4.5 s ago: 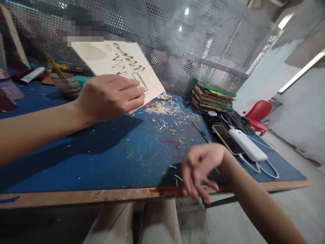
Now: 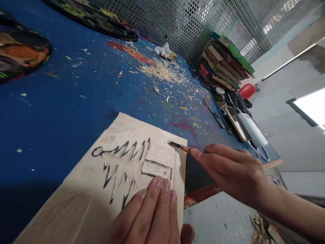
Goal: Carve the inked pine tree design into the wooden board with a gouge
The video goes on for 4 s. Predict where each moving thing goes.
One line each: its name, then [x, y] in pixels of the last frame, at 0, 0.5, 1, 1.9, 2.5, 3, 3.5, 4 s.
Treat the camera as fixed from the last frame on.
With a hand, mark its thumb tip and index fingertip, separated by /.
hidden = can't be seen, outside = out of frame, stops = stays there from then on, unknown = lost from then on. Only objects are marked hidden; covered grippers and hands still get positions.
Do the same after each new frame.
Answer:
wooden board with inked pine tree: hidden hidden [119, 194] [96, 186] [97, 178] [99, 178] [102, 175] [102, 174]
wood-handled carving gouge: [189, 150] [186, 144] [185, 142] [176, 160] [174, 163] [178, 159] [175, 154] [188, 143]
right hand: [202, 163]/[190, 156] [200, 155]/[189, 148] [195, 149]/[188, 149] [195, 180]/[174, 165] [197, 186]/[172, 165] [197, 183]/[178, 159] [196, 163]/[176, 155] [199, 144]/[180, 135]

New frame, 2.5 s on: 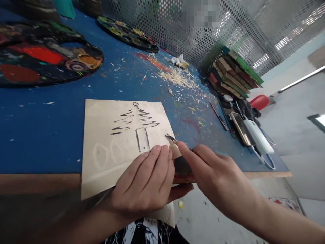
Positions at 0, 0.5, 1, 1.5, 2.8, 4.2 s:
wood-handled carving gouge: [180, 144] [183, 141] [181, 138] [192, 132] [173, 125] [188, 103]
right hand: [196, 163]/[177, 146] [196, 159]/[183, 142] [197, 146]/[181, 139] [201, 133]/[186, 125] [166, 134]/[167, 133] [183, 109]/[180, 107]

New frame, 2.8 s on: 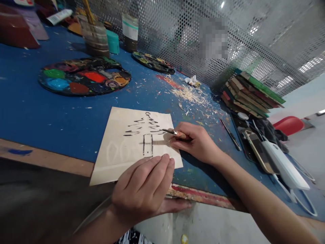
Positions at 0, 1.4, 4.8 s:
wooden board with inked pine tree: [137, 144] [138, 144] [261, 67]
wood-handled carving gouge: [178, 134] [196, 115] [310, 62]
left hand: [193, 204]/[175, 162] [190, 201]/[174, 163] [120, 174]/[124, 167]
right hand: [170, 142]/[171, 141] [190, 121]/[188, 118] [268, 78]/[261, 90]

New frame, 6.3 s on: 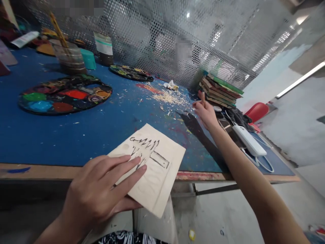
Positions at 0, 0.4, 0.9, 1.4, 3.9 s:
wooden board with inked pine tree: [145, 166] [156, 155] [167, 170] [175, 147] [175, 145]
wood-handled carving gouge: [203, 99] [183, 123] [168, 124] [176, 136] [177, 118]
left hand: [143, 195]/[144, 171] [178, 184]/[170, 163] [182, 192]/[189, 180] [201, 169]/[197, 154] [205, 167]/[200, 150]
right hand: [193, 103]/[192, 107] [178, 131]/[177, 135] [167, 132]/[166, 136] [179, 140]/[172, 134] [178, 126]/[174, 124]

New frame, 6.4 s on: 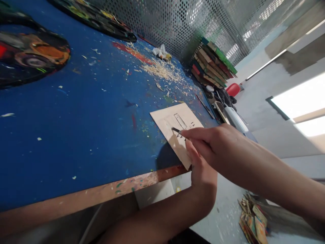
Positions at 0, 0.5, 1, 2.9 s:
right hand: [195, 142]/[187, 150] [194, 142]/[179, 138] [193, 139]/[177, 136] [198, 138]/[185, 133]

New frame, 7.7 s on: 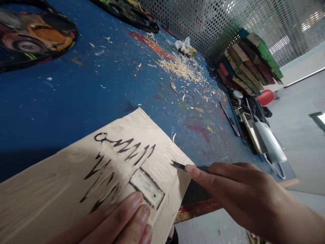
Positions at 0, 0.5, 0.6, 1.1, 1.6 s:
wooden board with inked pine tree: hidden hidden hidden [105, 206] [107, 220]
wood-handled carving gouge: [190, 169] [202, 151] [222, 135] [203, 101] [204, 144]
right hand: [213, 182]/[186, 173] [213, 166]/[199, 151] [221, 150]/[210, 137] [189, 113]/[186, 109] [185, 122]/[176, 120]

